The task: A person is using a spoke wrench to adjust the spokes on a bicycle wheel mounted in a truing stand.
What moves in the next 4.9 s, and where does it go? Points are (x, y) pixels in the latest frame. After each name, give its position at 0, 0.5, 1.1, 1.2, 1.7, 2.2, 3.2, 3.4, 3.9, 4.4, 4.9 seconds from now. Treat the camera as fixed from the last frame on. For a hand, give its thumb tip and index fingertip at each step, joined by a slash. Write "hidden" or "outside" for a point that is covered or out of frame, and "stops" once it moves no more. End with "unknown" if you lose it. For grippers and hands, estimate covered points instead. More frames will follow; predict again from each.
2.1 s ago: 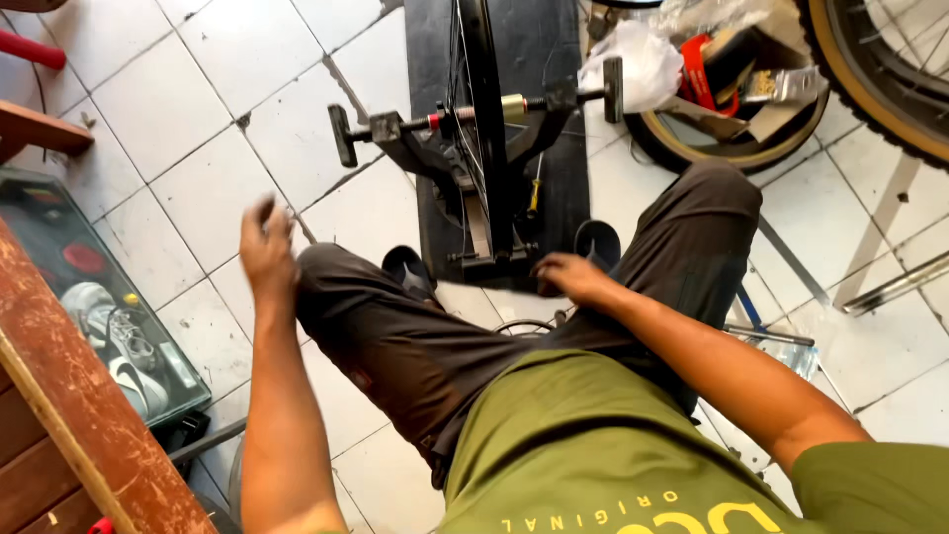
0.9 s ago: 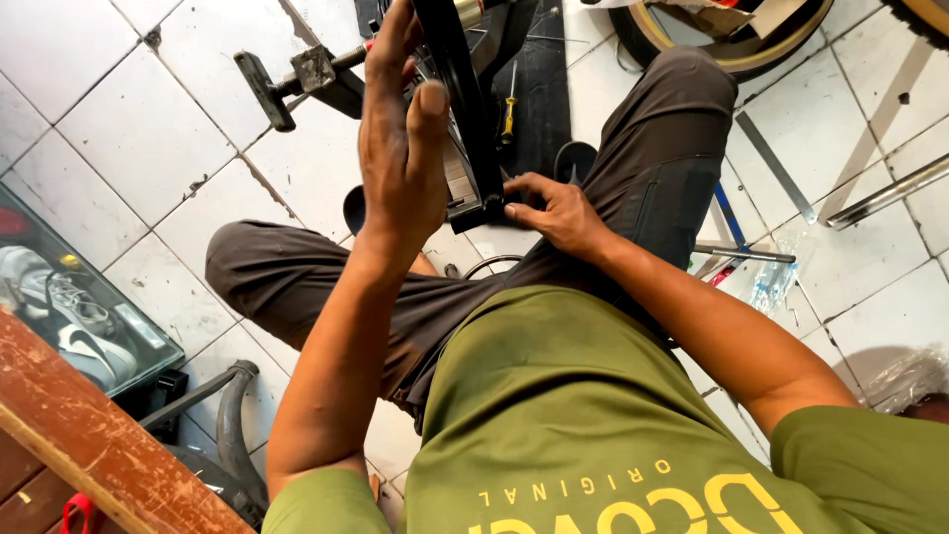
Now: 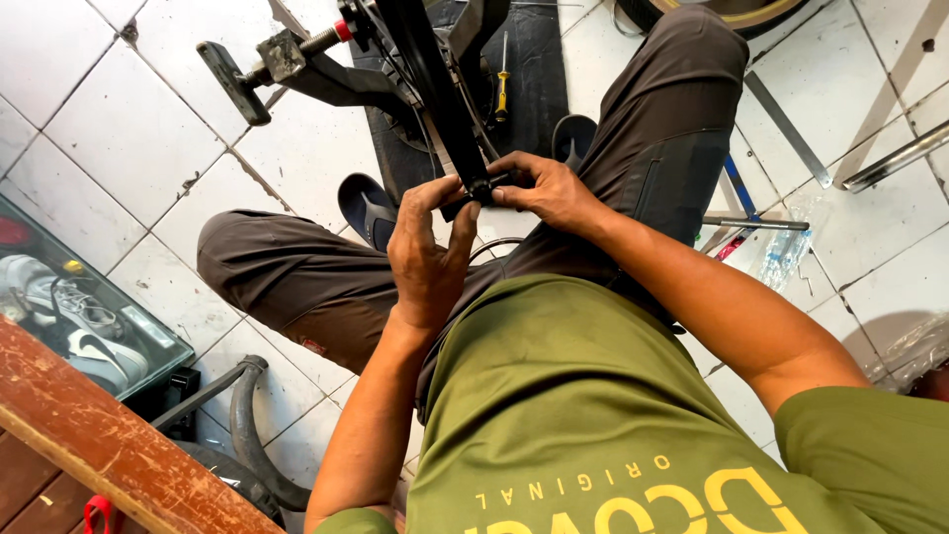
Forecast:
black spoked bicycle wheel: (424, 59) (420, 56) (413, 55) (407, 51) (403, 16) (375, 21) (374, 19) (375, 21) (376, 25) (395, 14) (405, 10)
left hand: (472, 201)/(451, 177) (471, 193)/(453, 173) (469, 192)/(455, 172) (467, 191)/(454, 175) (456, 157)/(411, 109) (415, 165)/(427, 157) (455, 199)/(437, 180) (456, 198)/(438, 180) (450, 200)/(450, 193) (447, 167)/(411, 131) (422, 106)/(378, 77)

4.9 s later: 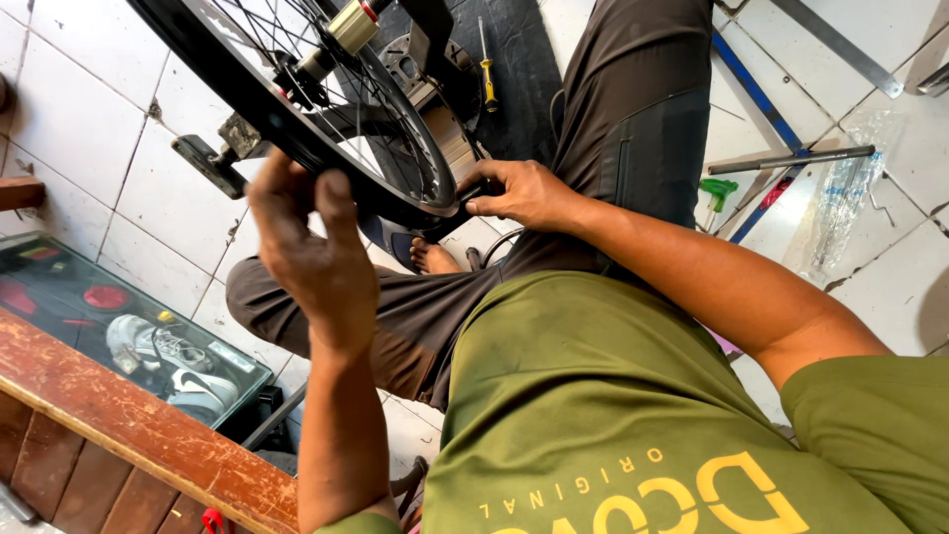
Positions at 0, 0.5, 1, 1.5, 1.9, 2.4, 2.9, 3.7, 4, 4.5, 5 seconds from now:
black spoked bicycle wheel: (308, 82) (309, 72) (283, 52) (279, 55) (282, 58) (296, 63) (315, 43) (317, 50) (308, 51) (287, 51) (287, 44)
small red spoke wrench: hidden hidden (484, 149) (432, 145) (414, 161) (416, 151) hidden hidden (409, 156) (413, 163) (408, 157)
left hand: (336, 177)/(297, 154) outside (408, 174)/(401, 169) (410, 149)/(424, 147) (395, 167)/(389, 154) (435, 219)/(428, 198) (454, 214)/(427, 188) (453, 214)/(432, 194) (443, 219)/(430, 207) (437, 217)/(415, 195) (442, 212)/(411, 187)
right hand: (468, 207)/(460, 188) (467, 206)/(460, 192) (488, 144)/(477, 132) (441, 142)/(423, 129) (421, 161)/(407, 145) (416, 155)/(412, 137) (412, 163)/(417, 138) (400, 180)/(415, 166) (412, 169)/(407, 164) (406, 164)/(399, 150) (403, 172)/(414, 149)

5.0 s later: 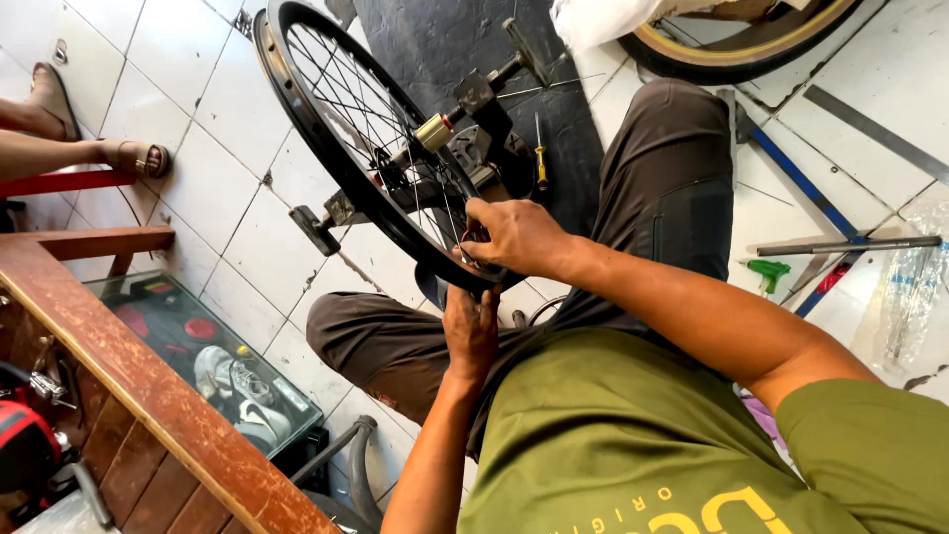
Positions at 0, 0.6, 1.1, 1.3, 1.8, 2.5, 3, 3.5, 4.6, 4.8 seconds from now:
black spoked bicycle wheel: (385, 148) (396, 148) (405, 157) (413, 155) (412, 150) (424, 146) (423, 147) (397, 175) (421, 141) (425, 139)
left hand: (493, 281)/(469, 258) (494, 281)/(486, 269) (502, 280)/(489, 269) (505, 277)/(487, 265) (503, 277)/(487, 262) (505, 275)/(491, 260) (507, 278)/(492, 258) (483, 285)/(475, 275) (510, 274)/(492, 252) (512, 271)/(495, 250)

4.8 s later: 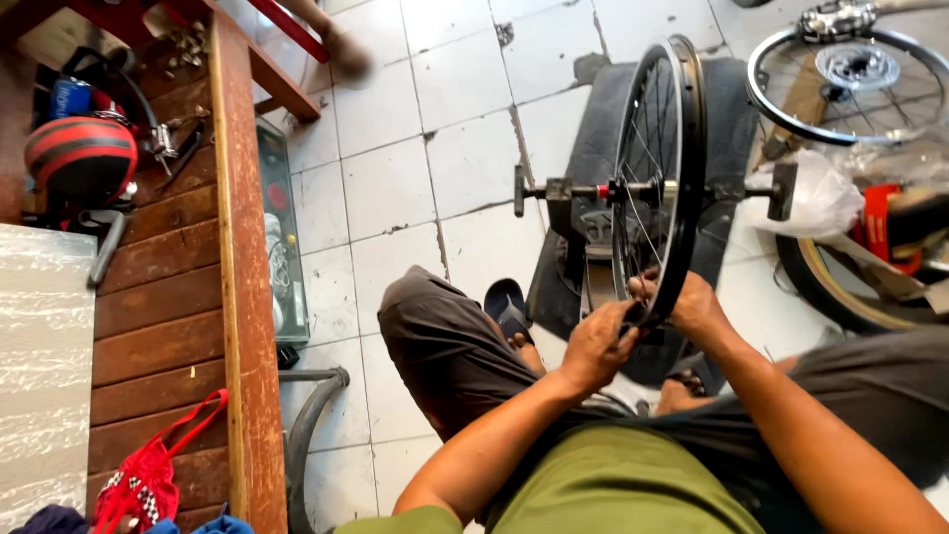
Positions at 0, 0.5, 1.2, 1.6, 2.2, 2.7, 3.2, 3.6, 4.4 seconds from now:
right hand: (625, 287)/(637, 280) (639, 268)/(638, 269) (615, 271)/(636, 266) (610, 279)/(637, 274) (612, 271)/(633, 272) (616, 277)/(635, 276) (616, 274)/(637, 268) (623, 273)/(639, 268) (631, 275)/(647, 268)

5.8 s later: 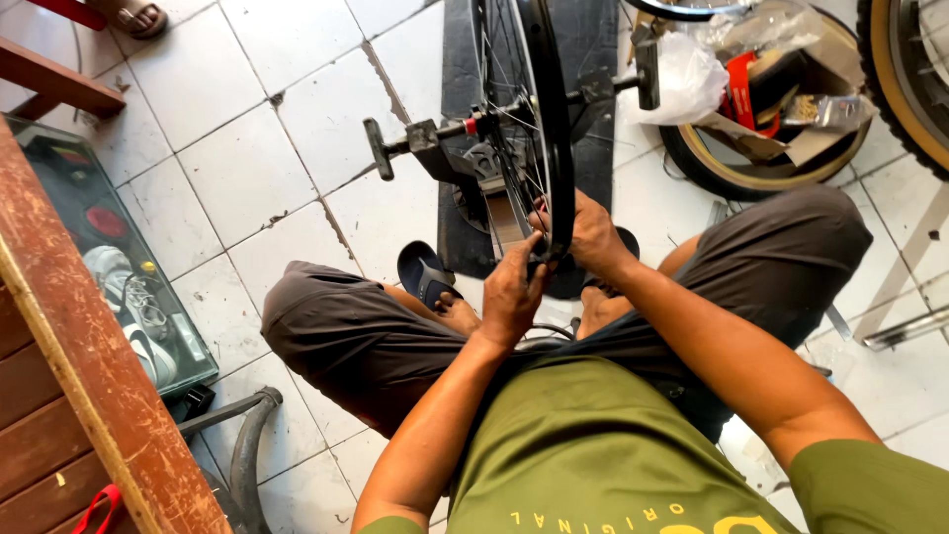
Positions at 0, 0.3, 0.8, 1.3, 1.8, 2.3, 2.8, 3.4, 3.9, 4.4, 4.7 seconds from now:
black spoked bicycle wheel: (522, 111) (536, 126) (543, 130) (527, 137) (523, 146) (524, 147) (522, 150) (522, 151) (520, 150) (550, 141) (526, 146)
small red spoke wrench: (540, 206) (586, 195) hidden hidden hidden hidden hidden hidden hidden hidden hidden
left hand: (546, 262)/(539, 233) (542, 223)/(525, 164) (527, 192)/(546, 175) (532, 259)/(531, 243) (547, 261)/(536, 246) (547, 263)/(535, 247) (550, 262)/(538, 248) (550, 262)/(539, 249) (549, 263)/(539, 252) (543, 146)/(522, 97) (511, 220)/(520, 224)
right hand: (526, 214)/(536, 210) (590, 196)/(582, 193) (558, 266)/(555, 250) stops

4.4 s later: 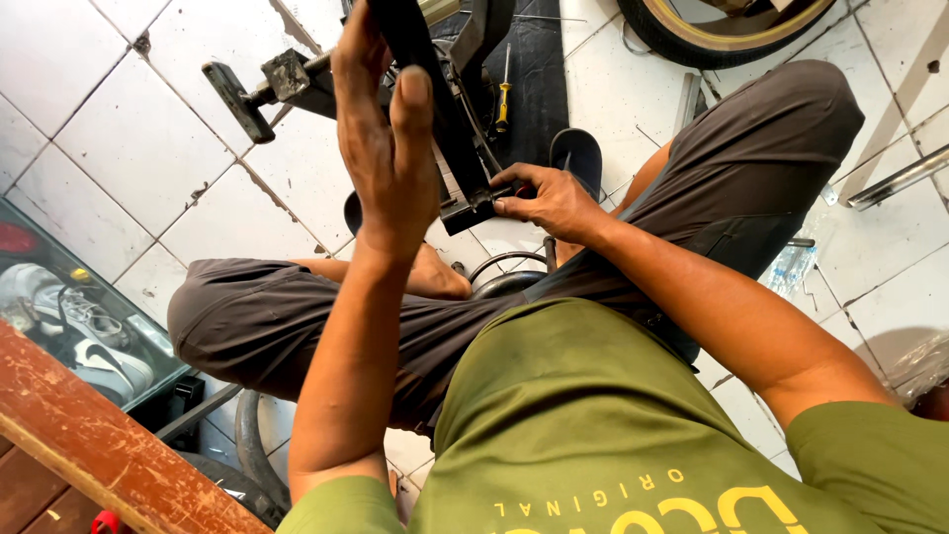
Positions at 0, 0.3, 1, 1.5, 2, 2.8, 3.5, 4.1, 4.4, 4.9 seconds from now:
black spoked bicycle wheel: (423, 67) (420, 63) (419, 64) (417, 57) (415, 58) (410, 59) (408, 22) (358, 6) (364, 23) (407, 28)
left hand: (408, 81)/(369, 4) (423, 168)/(438, 167) (483, 206)/(461, 189) (483, 205)/(461, 187) (482, 204)/(464, 191) (461, 185)/(435, 152) (424, 157)/(400, 120) (450, 193)/(457, 178) (478, 215)/(459, 187) (483, 210)/(462, 184)
right hand: (495, 205)/(490, 190) (496, 204)/(494, 184) (493, 203)/(492, 185) (493, 204)/(490, 186) (494, 205)/(492, 186) (495, 203)/(492, 185) (492, 198)/(487, 185) (470, 141)/(465, 130) (456, 139)/(455, 130) (465, 132)/(462, 127)

